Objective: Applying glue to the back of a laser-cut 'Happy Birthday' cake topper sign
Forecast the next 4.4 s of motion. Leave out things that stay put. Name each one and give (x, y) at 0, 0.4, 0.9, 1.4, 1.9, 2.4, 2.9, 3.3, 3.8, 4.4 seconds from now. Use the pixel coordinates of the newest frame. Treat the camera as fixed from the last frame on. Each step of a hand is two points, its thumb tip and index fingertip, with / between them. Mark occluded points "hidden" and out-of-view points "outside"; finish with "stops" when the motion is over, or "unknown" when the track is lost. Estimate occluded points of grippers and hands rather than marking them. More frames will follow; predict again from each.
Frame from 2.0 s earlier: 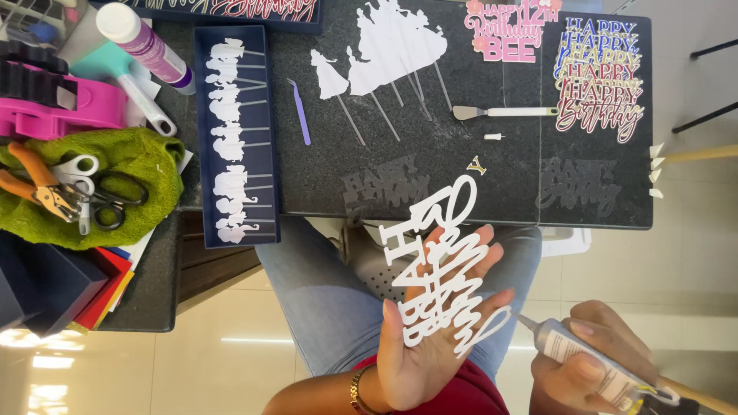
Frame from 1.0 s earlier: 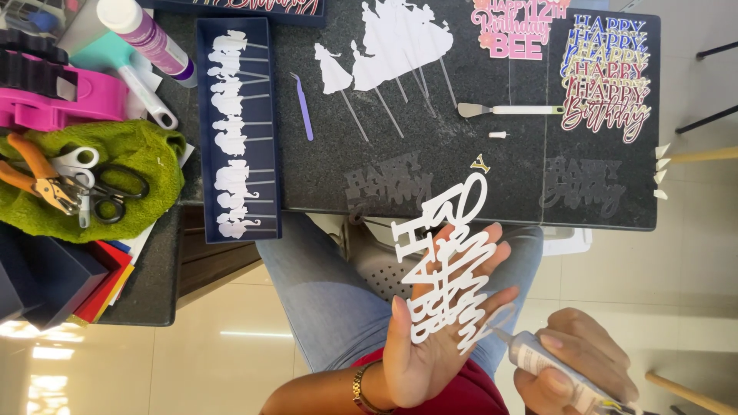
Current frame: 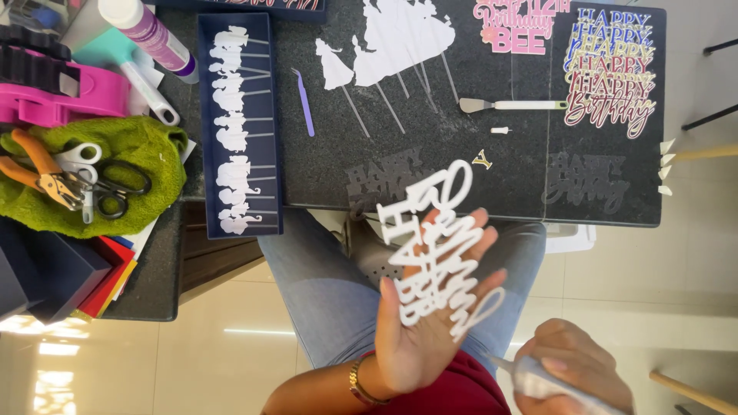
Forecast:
gold Happy Birthday topper with white back: (436, 250) (384, 202) (442, 177) (454, 167) (447, 167) stops
glue tube with binder clip: (559, 388) (647, 337) (597, 245) (603, 250) (627, 247) outside outside outside outside outside
small white glue cap: (499, 130) (499, 130) (499, 130) (499, 130) (507, 131) (688, 262) (695, 345) (695, 354) stops
left hand: (385, 281)/(438, 218) (352, 204)/(392, 183) (430, 178)/(443, 164) (473, 175)/(431, 125) (480, 138)/(493, 141) (656, 266)/(683, 251) (653, 340)/(686, 326) (650, 345)/(692, 335) (649, 346)/(689, 333) (652, 343)/(688, 328)
right hand: (567, 385)/(553, 357) (661, 323)/(621, 321) (595, 241)/(582, 254) (604, 242)/(590, 255) (632, 249)/(606, 237) outside/(730, 237) outside outside outside outside

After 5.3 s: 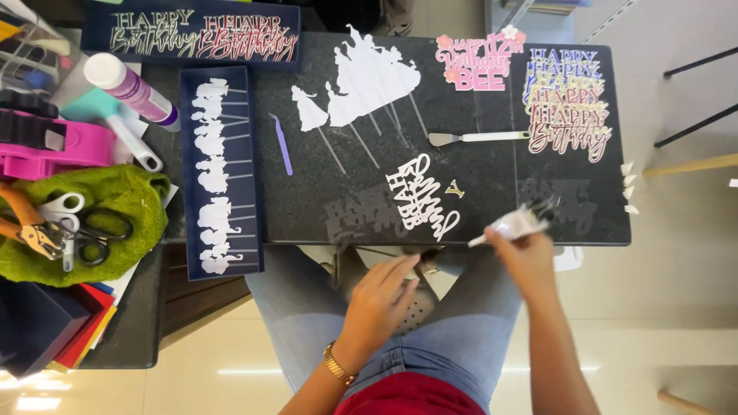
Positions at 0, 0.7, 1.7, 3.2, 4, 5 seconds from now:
gold Happy Birthday topper with white back: (420, 196) (420, 196) (435, 221) (414, 239) (383, 222) (343, 203)
glue tube with binder clip: (517, 224) (509, 182) stops
small white glue cap: (476, 241) (508, 204) stops
left hand: (415, 281)/(417, 256) (400, 274)/(403, 261) (456, 245)/(407, 206) (399, 241)/(402, 201) (318, 245)/(298, 213) (323, 236)/(324, 225)
right hand: (489, 232)/(495, 232) (451, 251)/(453, 209) (465, 268)/(475, 248) (440, 267)/(440, 237) (406, 245)/(395, 214) (376, 229)/(365, 204)

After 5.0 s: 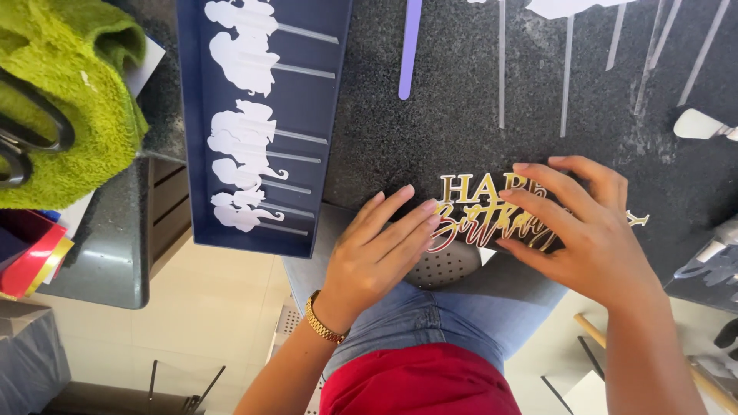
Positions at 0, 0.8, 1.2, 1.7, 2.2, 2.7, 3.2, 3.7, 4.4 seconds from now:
gold Happy Birthday topper with white back: (490, 211) (491, 209) (490, 211) (488, 210) (489, 210) (489, 210) (489, 209) (489, 209) (461, 242)
left hand: (427, 239)/(436, 222) (440, 237)/(448, 213) (441, 240)/(446, 219) (435, 254)/(433, 240) (424, 244)/(426, 238) (432, 242)/(424, 257) (429, 242)/(433, 237) (428, 242)/(432, 242) (403, 269)/(407, 257)
right hand: (500, 234)/(505, 195) (501, 233)/(504, 192) (501, 235)/(502, 192) (501, 233)/(504, 190) (500, 233)/(501, 190) (498, 233)/(502, 190) (498, 232)/(500, 189) (516, 247)/(534, 191) (495, 252)/(488, 251)

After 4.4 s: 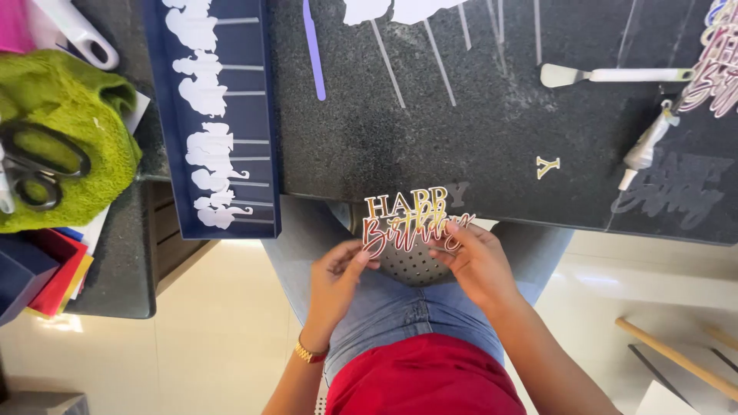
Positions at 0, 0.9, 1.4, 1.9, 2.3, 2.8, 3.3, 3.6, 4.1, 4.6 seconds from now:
gold Happy Birthday topper with white back: (415, 221) (446, 257) (468, 297) (475, 307) (477, 310) (475, 308) (491, 337) (497, 343) (499, 339) (507, 344)
clear acrylic Happy Birthday cutout: (429, 214) (462, 250) (488, 291) (495, 303) (499, 306) (495, 304) hidden hidden hidden hidden
left hand: (366, 251)/(371, 242) (476, 274)/(459, 262) (499, 335)/(489, 309) (523, 350)/(497, 315) (525, 344)/(502, 323) (522, 342)/(508, 321) (540, 382)/(521, 353) (541, 381)/(523, 349) (504, 328)/(495, 307) (506, 328)/(500, 312)
right hand: (450, 226)/(444, 227) (503, 272)/(494, 273) (516, 339)/(510, 329) (527, 344)/(531, 324) (550, 338)/(555, 332) (547, 338)/(556, 327) (564, 323)/(577, 314) (568, 332)/(583, 333) (578, 357)/(597, 326) (573, 360)/(569, 363)

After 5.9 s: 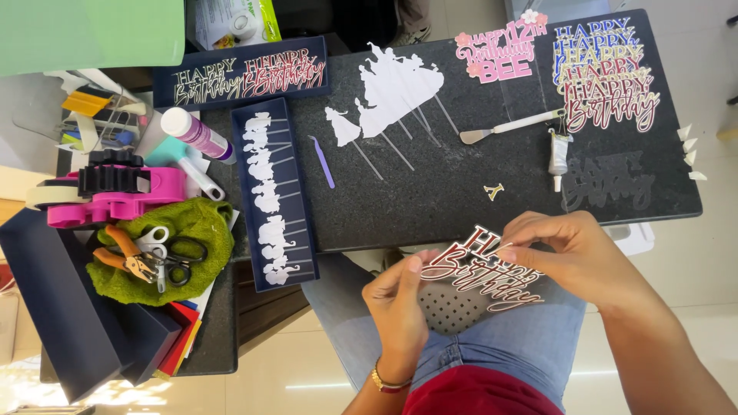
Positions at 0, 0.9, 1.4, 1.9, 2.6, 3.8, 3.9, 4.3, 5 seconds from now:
gold Happy Birthday topper with white back: (481, 270) (477, 264) (480, 259) (485, 258) (486, 252) (486, 255) (485, 254) (485, 257) (500, 258)
left hand: (418, 260)/(427, 253) (465, 270)/(470, 266) (492, 274)/(485, 266) (505, 269)/(476, 237) (513, 256)/(471, 221) (514, 263)/(456, 231) (515, 262)/(457, 228) (516, 261)/(455, 219) (508, 262)/(464, 220)
right hand: (500, 255)/(497, 256) (498, 251)/(488, 228) (509, 255)/(517, 267) (527, 265)/(532, 262) (533, 261)/(529, 252) (524, 263)/(522, 262) (524, 265)/(523, 263) (522, 266)/(523, 261) (540, 242)/(540, 237)

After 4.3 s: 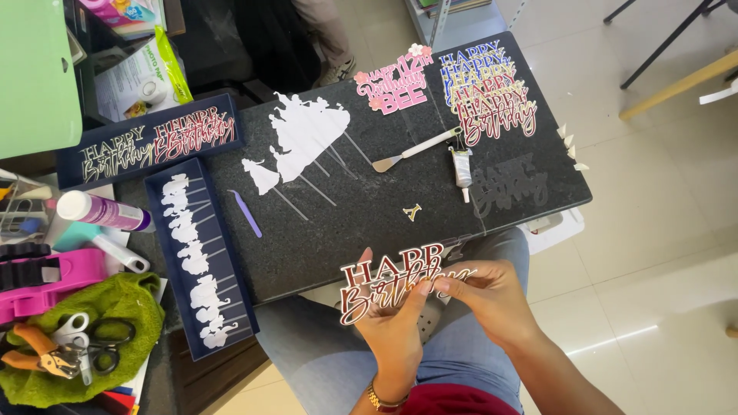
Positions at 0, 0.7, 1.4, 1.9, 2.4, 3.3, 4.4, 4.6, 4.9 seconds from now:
gold Happy Birthday topper with white back: (401, 282) (414, 282) (413, 299) (410, 299) (408, 300) (413, 298) (427, 313) (430, 340) (429, 341)
left hand: (425, 282)/(368, 252) (419, 284)/(377, 250) (421, 299)/(392, 262) (414, 303)/(385, 264) (414, 306)/(381, 265) (420, 303)/(388, 262) (400, 305)/(395, 269) (411, 310)/(405, 276) (413, 307)/(406, 273)
right hand: (437, 284)/(438, 279) (445, 260)/(445, 255) (421, 273)/(415, 273) (441, 226)/(427, 220) (430, 257)/(426, 261) (415, 286)/(406, 281) (452, 303)/(432, 259) (414, 314)/(407, 302) (416, 313)/(418, 310)

